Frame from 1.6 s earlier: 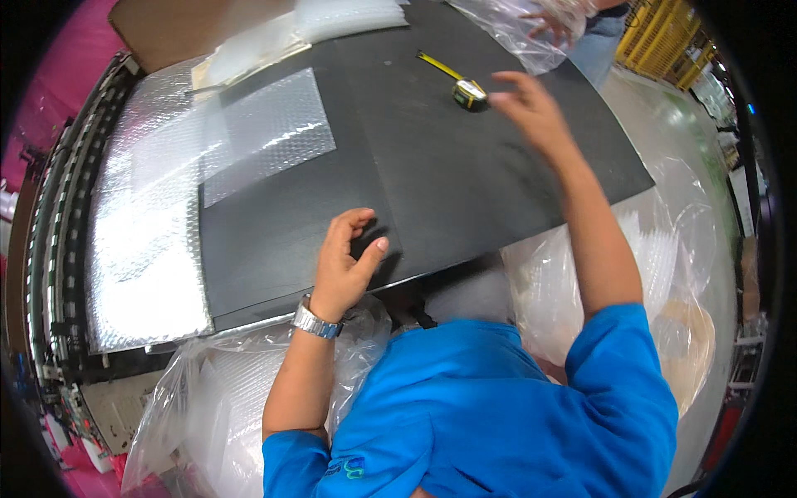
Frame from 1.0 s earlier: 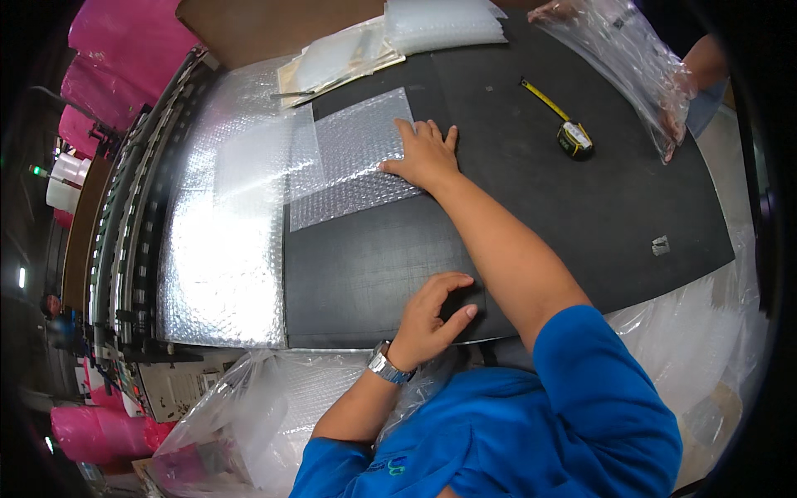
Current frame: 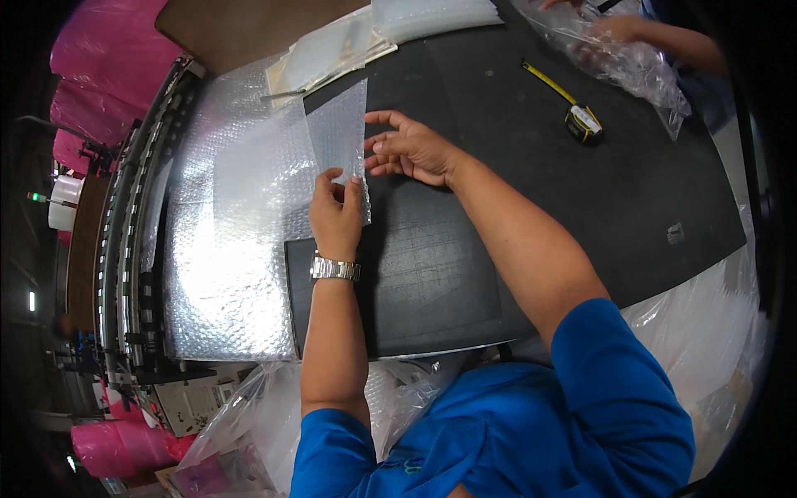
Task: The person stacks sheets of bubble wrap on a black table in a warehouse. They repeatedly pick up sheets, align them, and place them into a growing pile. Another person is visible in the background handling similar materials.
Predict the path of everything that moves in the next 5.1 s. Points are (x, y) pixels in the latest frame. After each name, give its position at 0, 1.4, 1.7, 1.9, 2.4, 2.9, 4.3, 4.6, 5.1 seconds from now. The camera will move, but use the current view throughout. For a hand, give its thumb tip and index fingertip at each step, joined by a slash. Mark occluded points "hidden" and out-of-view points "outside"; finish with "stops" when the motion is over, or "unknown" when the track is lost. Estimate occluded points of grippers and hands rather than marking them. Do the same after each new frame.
bubble wrap sheet: (326, 164) (285, 162) (191, 285) (195, 439) (299, 422) (299, 422) hidden hidden hidden
stack of bubble wrap sheets: (261, 177) (261, 177) (261, 177) (261, 177) (294, 197) (310, 179) (302, 172) (299, 172) (326, 172)
left hand: (355, 179)/(341, 172) (273, 207)/(280, 200) (189, 364)/(178, 362) (182, 451)/(169, 445) (349, 380)/(347, 377) (351, 353)/(350, 323) (346, 235)/(333, 211) (233, 204)/(206, 209) (283, 196)/(256, 188)
right hand: (375, 148)/(365, 122) (370, 137)/(372, 118) (374, 129)/(371, 120) (375, 132)/(371, 123) (364, 158)/(365, 137) (373, 199)/(369, 153) (360, 147)/(374, 133) (366, 134)/(370, 135) (367, 144)/(381, 131)

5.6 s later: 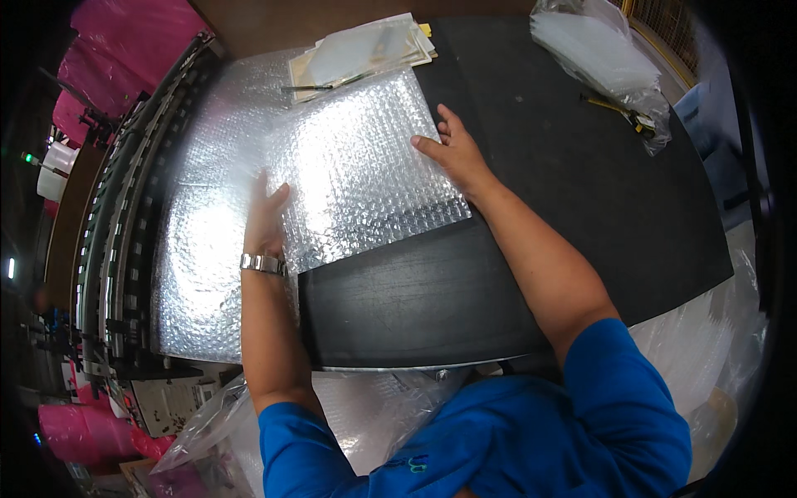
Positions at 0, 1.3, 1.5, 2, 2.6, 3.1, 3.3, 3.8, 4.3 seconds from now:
stack of bubble wrap sheets: (361, 172) (376, 168) (377, 168) (375, 166) (368, 164) (367, 167) (366, 167) hidden hidden
left hand: (289, 187)/(268, 170) (354, 189)/(332, 160) (344, 191)/(312, 167) (412, 241)/(402, 193) (401, 222)/(401, 198) (395, 217)/(396, 196) (394, 217)/(396, 197) (395, 216)/(396, 196) (328, 183)/(317, 160)
right hand: (414, 142)/(439, 113) (414, 153)/(421, 125) (412, 152)/(421, 125) (403, 155)/(420, 124) (402, 163)/(420, 123) stops

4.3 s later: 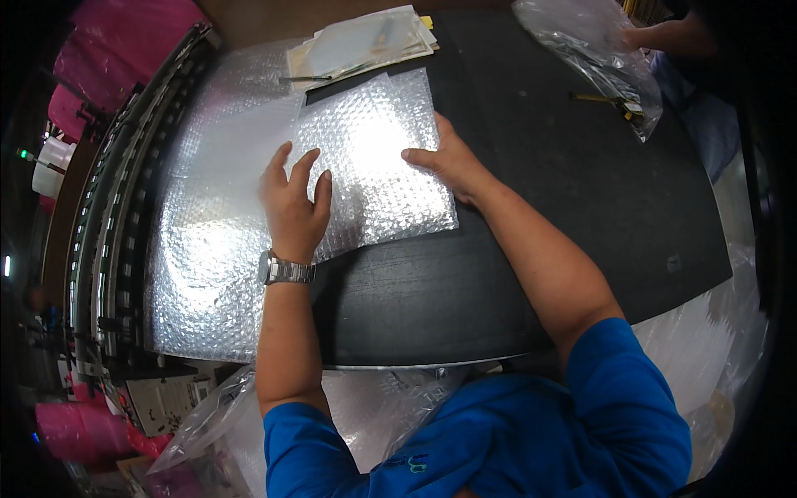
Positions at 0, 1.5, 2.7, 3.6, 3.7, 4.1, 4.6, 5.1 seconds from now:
left hand: (326, 175)/(315, 150) (371, 195)/(363, 166) (349, 181)/(341, 157) (324, 189)/(287, 168) (329, 189)/(294, 166) (367, 195)/(354, 158) (373, 196)/(351, 161) (361, 187)/(342, 160)

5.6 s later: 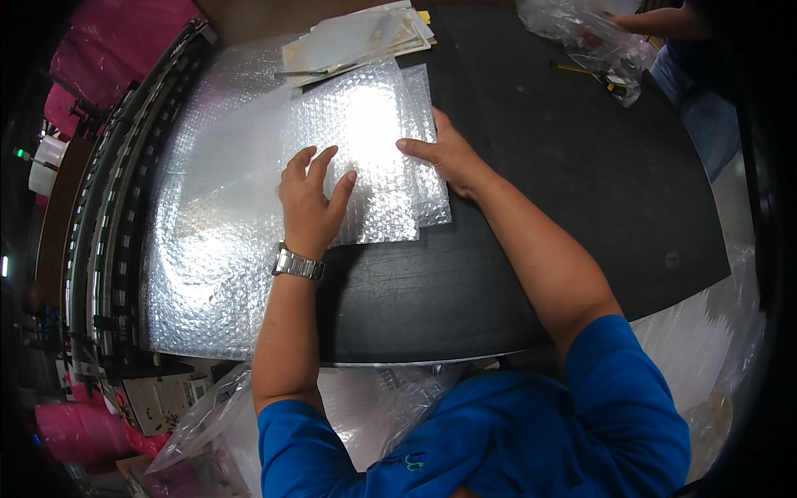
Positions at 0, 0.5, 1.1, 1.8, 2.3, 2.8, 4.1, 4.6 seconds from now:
stack of bubble wrap sheets: (359, 152) (360, 153) (364, 154) (356, 155) (352, 155) (349, 155) (434, 146) (477, 205)
left hand: (352, 176)/(332, 149) (331, 172)/(308, 142) (343, 178)/(334, 152) (343, 182)/(327, 153) (339, 182)/(330, 155) (350, 177)/(348, 162) (335, 275)/(290, 201) (396, 282)/(370, 239)
right hand: (398, 144)/(418, 113) (397, 145)/(418, 113) (398, 145)/(417, 113) (399, 145)/(417, 113) (399, 144)/(418, 113) (398, 143)/(416, 112) (552, 239)/(544, 143) (555, 244)/(564, 184)

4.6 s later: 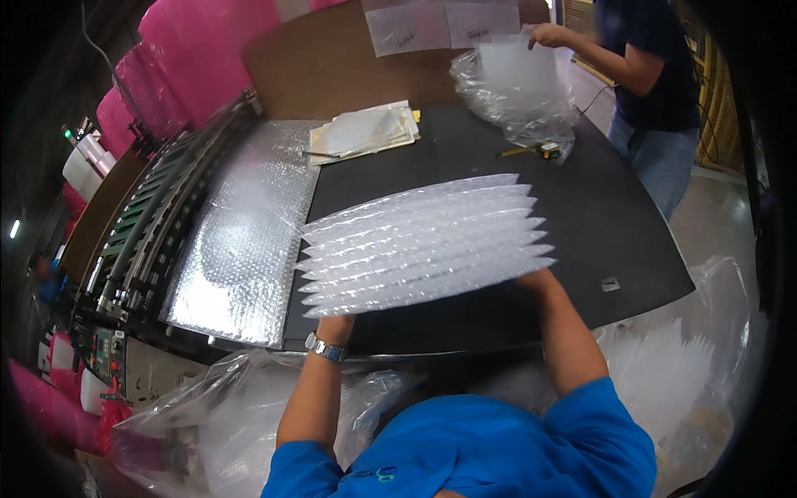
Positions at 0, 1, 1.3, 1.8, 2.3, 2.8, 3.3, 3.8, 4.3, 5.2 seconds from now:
stack of bubble wrap sheets: (423, 247) (401, 238) (379, 227) (167, 232) (143, 249) (139, 252) (152, 233) (167, 213) (197, 220) (517, 243)
left hand: (363, 293)/(352, 270) (377, 292)/(341, 242) (356, 277)/(316, 249) (206, 290)/(158, 305) (182, 307)/(139, 322) (179, 296)/(135, 317) (145, 294)/(161, 269) (151, 277)/(172, 255) (189, 290)/(210, 262) (398, 312)/(395, 285)
right hand: (489, 277)/(492, 231) (504, 222)/(499, 119) (452, 219)/(452, 166) (423, 267)/(417, 238) unknown

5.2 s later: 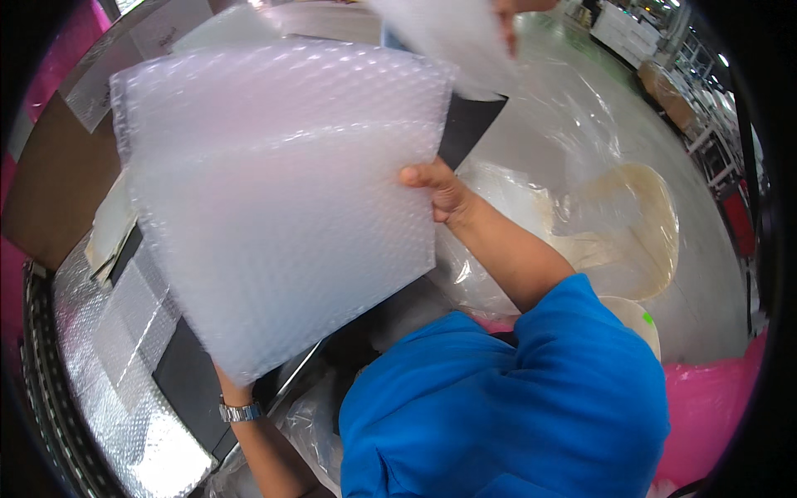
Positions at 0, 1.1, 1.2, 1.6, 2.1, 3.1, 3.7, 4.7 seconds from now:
stack of bubble wrap sheets: (286, 199) (485, 213) stops
small stack of bubble wrap sheets: (139, 305) (139, 305) (139, 305) (139, 305) (144, 285) (136, 288) stops
left hand: (257, 343)/(234, 323) (254, 324)/(234, 305) (218, 313)/(206, 298) (147, 303)/(147, 299) (146, 319)/(147, 315) (145, 323)/(125, 322) (129, 338)/(114, 343) (120, 343)/(115, 340)
right hand: (405, 177)/(370, 146) (575, 186)/(598, 195) (533, 129)/(540, 120) (197, 237)/(208, 214) (189, 252)/(191, 232) (175, 257)/(170, 228) (172, 256)/(180, 219) (172, 245)/(181, 216)

